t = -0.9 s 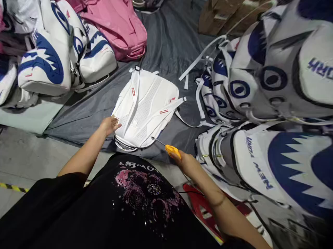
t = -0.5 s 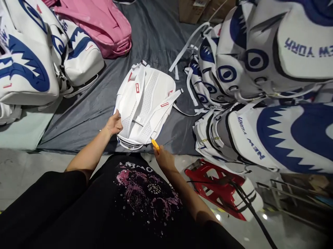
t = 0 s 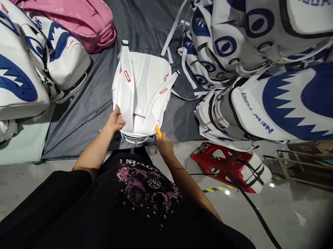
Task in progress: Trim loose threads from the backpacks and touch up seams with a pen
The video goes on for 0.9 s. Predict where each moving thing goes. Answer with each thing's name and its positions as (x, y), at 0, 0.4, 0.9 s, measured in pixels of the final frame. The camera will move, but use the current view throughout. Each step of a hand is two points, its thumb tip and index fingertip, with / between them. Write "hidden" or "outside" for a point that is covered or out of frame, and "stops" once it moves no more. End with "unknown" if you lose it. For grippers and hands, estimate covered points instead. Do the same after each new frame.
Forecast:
orange air blow gun: (158, 131) (160, 125) (162, 135)
right hand: (156, 136)/(160, 138) (157, 128)/(162, 127) (161, 137)/(164, 136)

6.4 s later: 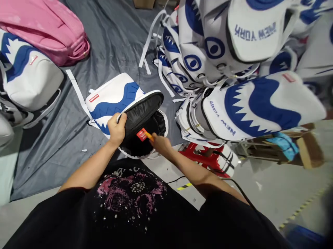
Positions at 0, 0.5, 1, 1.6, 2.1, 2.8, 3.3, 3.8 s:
white backpack with blue shark mouth: (126, 114) (141, 112) (143, 114) (135, 111) (128, 110) (141, 114) (134, 114) (130, 113)
orange air blow gun: (150, 137) (141, 132) (143, 130) (142, 130) (157, 131) (155, 121) (160, 118) (162, 116)
left hand: (127, 113)/(121, 125) (131, 110)/(120, 120) (129, 109)/(120, 118) (125, 108)/(117, 119) (124, 108)/(117, 118) (129, 114)/(122, 122) (153, 151)/(156, 150) (147, 148)/(146, 148)
right hand: (146, 141)/(148, 139) (142, 133)/(144, 131) (141, 133)/(144, 131) (140, 133)/(144, 133) (155, 136)/(158, 135) (152, 123)/(154, 126) (158, 126)/(168, 122) (162, 123)/(167, 118)

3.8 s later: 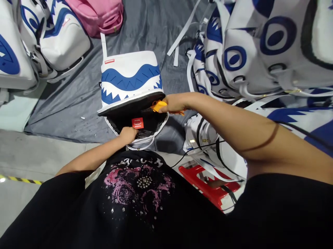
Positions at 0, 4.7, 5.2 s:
white backpack with blue shark mouth: (133, 95) (4, 76) (4, 76)
white backpack with blue shark mouth: (297, 124) (159, 98) (140, 103)
orange air blow gun: (160, 107) hidden (152, 132)
left hand: (136, 137)/(137, 137) outside (128, 104)/(114, 87)

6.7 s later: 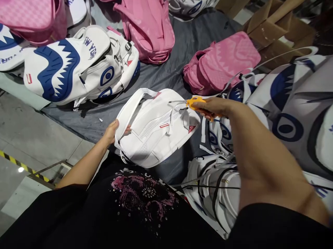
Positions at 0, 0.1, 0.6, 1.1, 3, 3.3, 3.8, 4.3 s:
white backpack with blue shark mouth: (156, 128) (156, 128) (154, 127) (156, 127) (158, 126) (160, 126) (160, 123) (163, 124)
orange air blow gun: (197, 104) (189, 112) (178, 120) (177, 111) hidden (188, 166) (155, 177) (151, 170)
left hand: (120, 118)/(125, 122) (119, 118)/(124, 122) (122, 117)/(131, 122) (131, 115)/(140, 123) (157, 145)/(158, 135) (151, 137)/(152, 128) (130, 121)/(135, 125) (141, 120)/(148, 128)
right hand: (192, 104)/(196, 112) (186, 111)/(191, 118) (169, 125)/(177, 129) (167, 119)/(173, 123) unknown

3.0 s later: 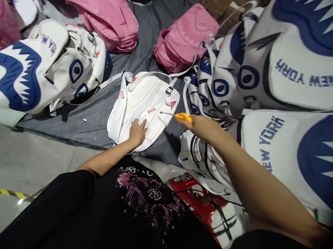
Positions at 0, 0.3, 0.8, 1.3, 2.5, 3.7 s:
white backpack with blue shark mouth: (143, 111) (145, 110) (145, 108) (148, 108) stops
orange air blow gun: hidden (176, 137) (151, 158) (147, 154) (151, 161) (140, 169)
left hand: (146, 128)/(146, 119) (138, 122)/(138, 113) (115, 112)/(121, 115) (125, 109)/(134, 115) (124, 107)/(136, 117) (93, 141)/(96, 136)

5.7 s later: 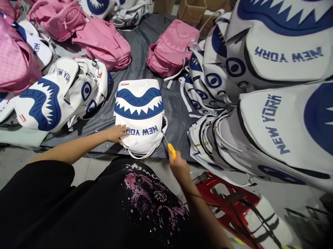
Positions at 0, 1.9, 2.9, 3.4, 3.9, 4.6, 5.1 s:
white backpack with blue shark mouth: (139, 116) (145, 121) (146, 105) (143, 98) (138, 100) (140, 102) (146, 102)
orange air blow gun: (172, 151) hidden hidden hidden (170, 124) (159, 132) (152, 128)
left hand: (122, 144)/(130, 135) (135, 112)/(136, 114) (154, 95)/(147, 99) (150, 93)/(141, 104) (128, 88)/(128, 99) (137, 91)/(130, 102) (142, 93)/(134, 102)

